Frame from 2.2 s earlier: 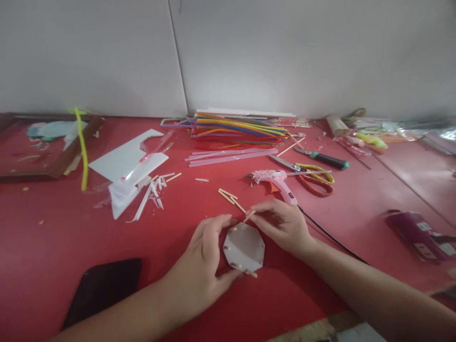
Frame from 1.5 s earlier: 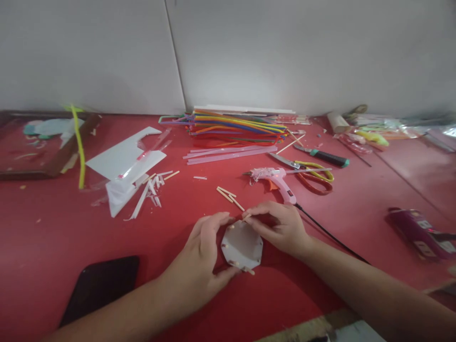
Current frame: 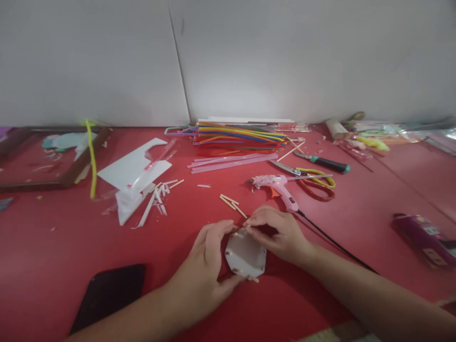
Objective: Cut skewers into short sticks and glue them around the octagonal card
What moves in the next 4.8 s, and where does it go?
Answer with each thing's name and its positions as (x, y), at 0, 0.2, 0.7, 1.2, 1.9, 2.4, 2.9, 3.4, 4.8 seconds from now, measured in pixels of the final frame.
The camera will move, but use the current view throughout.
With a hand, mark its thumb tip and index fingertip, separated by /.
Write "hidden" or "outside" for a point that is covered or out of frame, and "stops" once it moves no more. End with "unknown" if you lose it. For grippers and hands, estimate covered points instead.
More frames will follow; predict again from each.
short wooden stick: (241, 212) (241, 212) (237, 206) (259, 219) (257, 229) stops
short wooden stick: (229, 199) (229, 199) (231, 197) (229, 188) stops
left hand: (237, 267)/(235, 228) (238, 269)/(235, 228) (240, 280)/(235, 227) (253, 317)/(236, 226) (244, 288)/(234, 226) (244, 278)/(236, 228) stops
right hand: (249, 229)/(248, 228) (259, 227)/(253, 222) (249, 211)/(241, 207) (271, 224)/(260, 223) (262, 228)/(258, 226) (262, 231)/(257, 228) (261, 231)/(256, 230) (262, 235)/(257, 239) (260, 237)/(256, 241)

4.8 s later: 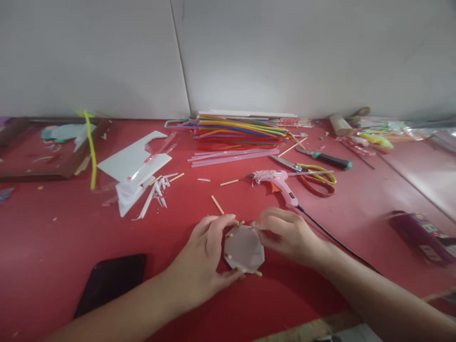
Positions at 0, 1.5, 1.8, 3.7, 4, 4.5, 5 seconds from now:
white octagonal card: (244, 248) (226, 216) (220, 210) (220, 212) (220, 212) (219, 213) (215, 208)
pink hot glue gun: (276, 181) (290, 181) (294, 205) hidden (285, 206) stops
short wooden stick: (240, 224) (221, 197) (214, 189) (218, 196) (215, 196) (218, 197) (207, 190)
short wooden stick: (253, 224) (231, 194) (223, 186) (234, 191) (231, 191) (234, 192) (222, 185)
left hand: (243, 270)/(239, 222) (229, 236)/(207, 201) (225, 229)/(205, 199) (224, 232)/(208, 201) (223, 231)/(207, 200) (221, 232)/(209, 203) (221, 227)/(196, 195)
right hand: (259, 230)/(254, 234) (283, 199)/(286, 197) (279, 215)/(287, 221) unknown

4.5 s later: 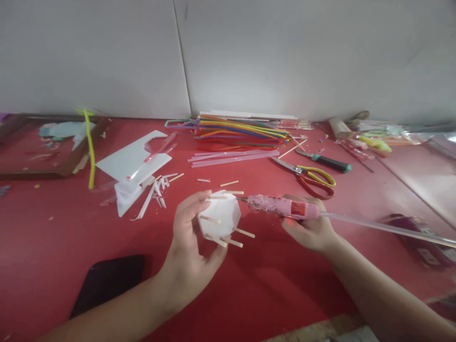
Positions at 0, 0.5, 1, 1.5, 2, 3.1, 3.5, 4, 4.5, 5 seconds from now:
white octagonal card: (219, 215) (215, 210) (215, 210) (215, 210) (215, 211) (239, 233) (243, 253) (243, 255) (243, 255) (239, 246)
pink hot glue gun: (284, 208) (284, 209) (285, 211) (284, 212) (283, 211) (284, 179) (278, 177) (278, 183) stops
short wooden stick: (219, 199) (208, 191) (208, 193) (209, 193) (210, 193) (236, 210) (238, 228) (236, 231) (234, 231) (228, 225)
short wooden stick: (234, 193) (223, 186) (226, 187) (227, 187) (228, 187) (251, 210) (253, 231) (249, 230) (247, 229) (235, 222)
short wooden stick: (229, 183) (229, 183) (229, 183) (229, 183) (229, 183) (229, 183) (229, 183) (229, 183) (229, 190) (254, 220)
left hand: (221, 234)/(209, 204) (221, 228)/(196, 196) (221, 227)/(204, 196) (220, 229)/(201, 198) (220, 230)/(202, 199) (234, 252)/(220, 207) (238, 281)/(239, 224) (241, 276)/(239, 228) (243, 283)/(239, 225) (244, 281)/(231, 214)

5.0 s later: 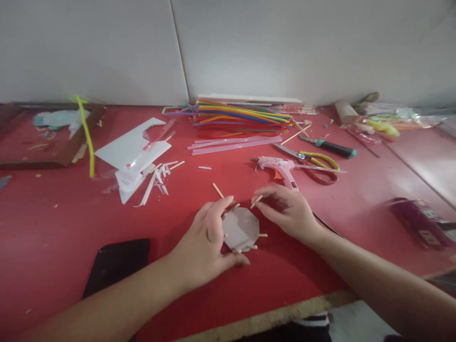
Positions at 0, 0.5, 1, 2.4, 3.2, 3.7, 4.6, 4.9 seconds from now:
left hand: (246, 261)/(232, 199) (243, 250)/(236, 201) stops
right hand: (260, 204)/(256, 197) (258, 205)/(253, 203) (257, 207)/(251, 205) (256, 209)/(250, 210) (256, 209)/(253, 210) (256, 209)/(253, 211) (254, 207)/(247, 207) (254, 208)/(247, 208)

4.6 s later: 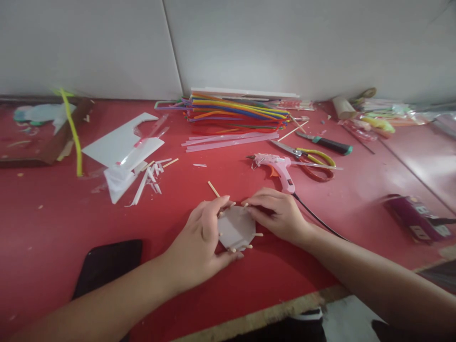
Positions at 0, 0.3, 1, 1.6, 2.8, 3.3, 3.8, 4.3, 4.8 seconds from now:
white octagonal card: (237, 227) (237, 228) (246, 256) (237, 234) (231, 224) stops
short wooden stick: (245, 205) (246, 206) (260, 234) (246, 211) (227, 202) stops
short wooden stick: (214, 189) (214, 189) (214, 189) (245, 190) (248, 200) (247, 200) stops
left hand: (239, 248)/(232, 202) (238, 249)/(232, 201) (243, 281)/(247, 224) (236, 252)/(233, 209) (232, 240)/(218, 192) (232, 239)/(219, 193) (232, 239)/(221, 193) (231, 238)/(219, 194) (233, 239)/(223, 195)
right hand: (250, 206)/(242, 206) (250, 207)/(243, 207) (217, 185)/(228, 188) (251, 196)/(246, 199) (250, 201)/(249, 199) (249, 201)/(247, 200) (248, 203)/(244, 200) (246, 205)/(241, 204) (247, 205)/(241, 203)

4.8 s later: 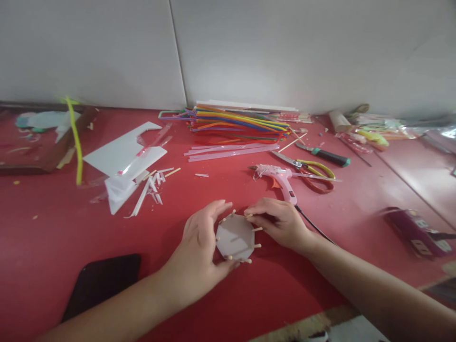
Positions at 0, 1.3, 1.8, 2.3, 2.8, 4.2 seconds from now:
right hand: (251, 218)/(245, 216) (254, 217)/(251, 216) (253, 219)/(248, 218) (253, 218)/(248, 202) (263, 215)/(251, 203) (256, 216)/(248, 212)

